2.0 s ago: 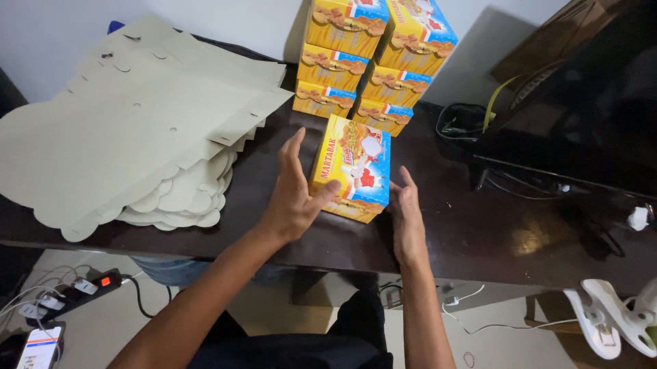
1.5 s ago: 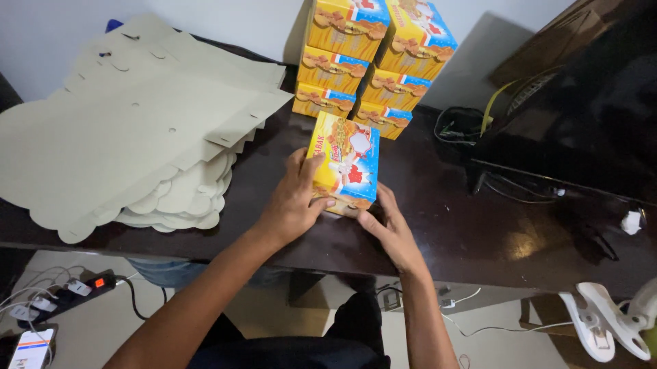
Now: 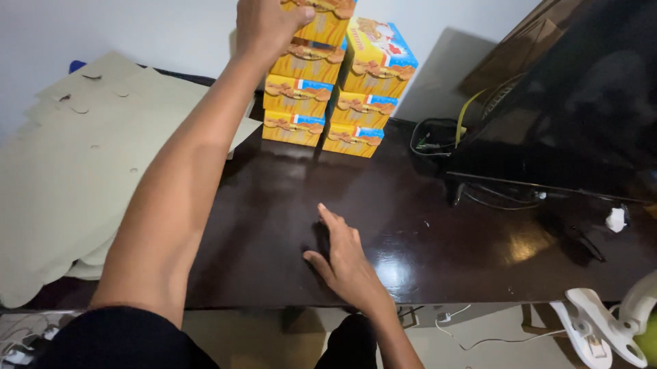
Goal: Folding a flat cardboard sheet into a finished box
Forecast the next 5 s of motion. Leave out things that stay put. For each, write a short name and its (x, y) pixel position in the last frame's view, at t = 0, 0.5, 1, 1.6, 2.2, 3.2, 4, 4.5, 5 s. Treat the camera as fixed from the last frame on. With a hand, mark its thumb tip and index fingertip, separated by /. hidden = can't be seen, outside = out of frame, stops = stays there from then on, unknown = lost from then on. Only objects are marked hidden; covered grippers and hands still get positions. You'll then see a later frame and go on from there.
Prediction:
yellow and blue finished martabak box: (316, 18) (325, 28) (300, 34) (300, 34) (300, 34) (300, 34) hidden hidden hidden
die-cut cardboard box sheet with yellow and blue print: (97, 169) (97, 169) (87, 175) (55, 186) (226, 305) (282, 309) (339, 260) (343, 262) (325, 242)
stack of flat cardboard sheets: (103, 190) (103, 190) (103, 190) (103, 190) (103, 190) (108, 179) (136, 169) stops
left hand: (311, 10)/outside (312, 33)/outside (229, 164)/(215, 135) (181, 149)/(176, 144) (349, 358)/(344, 338) (127, 271)/(110, 230) unknown
right hand: (306, 253)/(323, 209) (307, 256)/(322, 207) (305, 255)/(319, 207) (306, 255)/(322, 206) (397, 333)/(433, 350) (457, 349)/(451, 333) (482, 340)/(483, 342) (431, 320)/(422, 318) (356, 303)/(343, 300)

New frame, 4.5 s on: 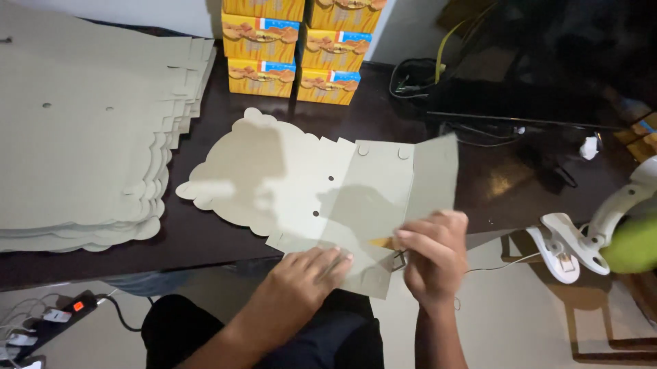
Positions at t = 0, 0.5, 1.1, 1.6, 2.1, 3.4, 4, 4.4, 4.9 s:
die-cut cardboard box sheet with yellow and blue print: (320, 197) (302, 181) (303, 172) (299, 169) (294, 171) (275, 182) (273, 179) (276, 163) (268, 167)
left hand: (326, 278)/(348, 258) (344, 269)/(333, 243) (347, 211)/(364, 202) (352, 217)/(365, 211) (360, 212)/(380, 209) (367, 221)/(372, 216) (367, 211)/(372, 197) (332, 183)/(333, 172) (301, 254)/(303, 189)
right hand: (409, 240)/(400, 240) (336, 234)/(324, 234) (361, 274)/(370, 250) (374, 253)/(367, 243) (379, 228)/(381, 231) (373, 220)/(395, 199) (369, 215)/(401, 182) (365, 195)/(401, 156) (345, 198)/(352, 174)

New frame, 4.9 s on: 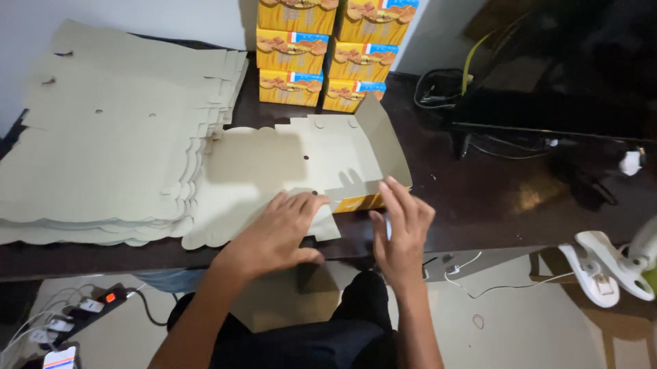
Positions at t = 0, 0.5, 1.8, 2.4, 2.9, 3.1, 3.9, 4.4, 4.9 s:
die-cut cardboard box sheet with yellow and blue print: (300, 176) (308, 173) (362, 151) (376, 159) (371, 158) (373, 159) (371, 162) (369, 164) (361, 166)
left hand: (324, 261)/(330, 198) (322, 203)/(322, 207) (384, 196)/(379, 195) (402, 186)/(402, 190) (400, 190)/(401, 194) (404, 193)/(404, 196) (410, 207)/(409, 209) (394, 206)/(398, 198) (343, 221)/(337, 223)
right hand: (371, 209)/(379, 185) (372, 202)/(359, 208) (371, 213)/(370, 219) (376, 217)/(371, 221) (384, 218)/(379, 219) (385, 218)/(381, 221) (383, 222)/(386, 231) (386, 224)/(421, 217) (435, 193)/(458, 183)

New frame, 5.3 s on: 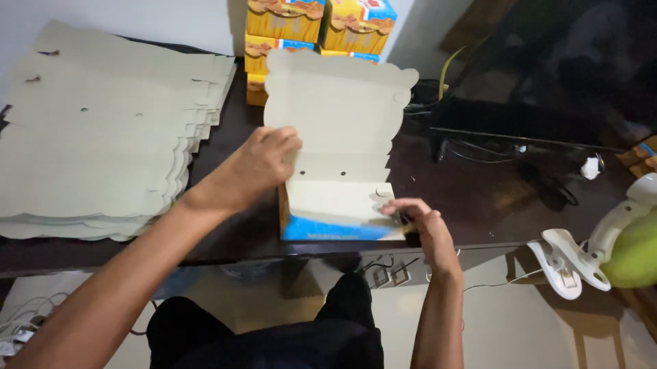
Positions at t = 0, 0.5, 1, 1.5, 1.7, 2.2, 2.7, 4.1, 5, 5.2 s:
left hand: (278, 163)/(285, 168) (360, 244)/(356, 227) (337, 214)/(332, 217) (334, 220)/(334, 218) (326, 217)/(339, 204) (312, 227)/(346, 197) (309, 232)/(342, 201) (303, 225)/(307, 209) (327, 228)/(340, 218) (322, 232)/(335, 231)
right hand: (430, 204)/(389, 202) (398, 232)/(368, 222) (357, 252)/(358, 232) (351, 230)/(340, 229) (345, 230)/(339, 226) (331, 232)/(330, 229) (329, 233)/(331, 233) (377, 224)/(377, 218) (357, 231)/(354, 229) (356, 225)/(361, 225)

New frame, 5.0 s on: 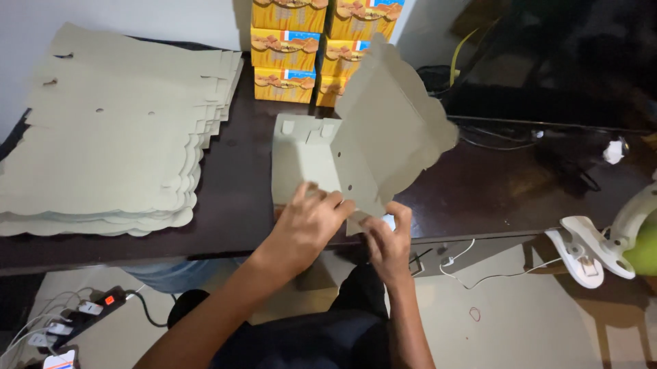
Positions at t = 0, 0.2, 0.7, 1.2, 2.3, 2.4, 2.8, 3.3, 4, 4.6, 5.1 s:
die-cut cardboard box sheet with yellow and blue print: (354, 149) (359, 148) (356, 148) (353, 146) (351, 147) (350, 147) (350, 147) (338, 146) (337, 148) (333, 149) (327, 150)
left hand: (338, 221)/(350, 211) (332, 225)/(346, 224) (328, 223)/(338, 229) (337, 225)/(345, 230) (340, 215)/(345, 223) (341, 216)/(348, 224) (343, 229)/(351, 229) (349, 193)/(336, 189) (336, 198)/(334, 189) (334, 209)/(335, 203) (342, 204)/(341, 199)
right hand: (368, 224)/(366, 222) (367, 218)/(372, 217) (363, 218)/(367, 219) (366, 208)/(372, 208) (371, 202)/(380, 205) (372, 201)/(381, 205) (365, 203)/(374, 204) (361, 225)/(360, 205) (333, 227)/(333, 227) (335, 220)/(338, 215) (346, 217)/(350, 216)

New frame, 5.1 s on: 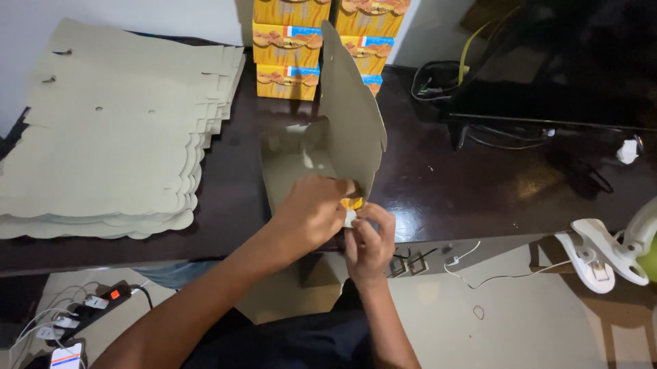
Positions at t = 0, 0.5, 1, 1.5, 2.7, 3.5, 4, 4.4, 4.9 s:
die-cut cardboard box sheet with yellow and blue print: (331, 152) (334, 153) (326, 164) (323, 167) (298, 157) (334, 155) (309, 148) (307, 163) (311, 156)
left hand: (346, 207)/(345, 202) (356, 210)/(344, 220) (347, 219)/(359, 215) (361, 236)/(356, 220) (307, 214)/(315, 214) (302, 206)/(291, 201) (339, 202)/(340, 203) (361, 197)/(340, 165) (355, 181)/(348, 171)
right hand: (350, 221)/(354, 220) (357, 223)/(360, 224) (359, 220)/(360, 223) (362, 220)/(356, 223) (382, 191)/(388, 184) (371, 158)/(399, 120) (361, 189)/(369, 145) (364, 204)/(367, 161) (361, 187)/(362, 166)

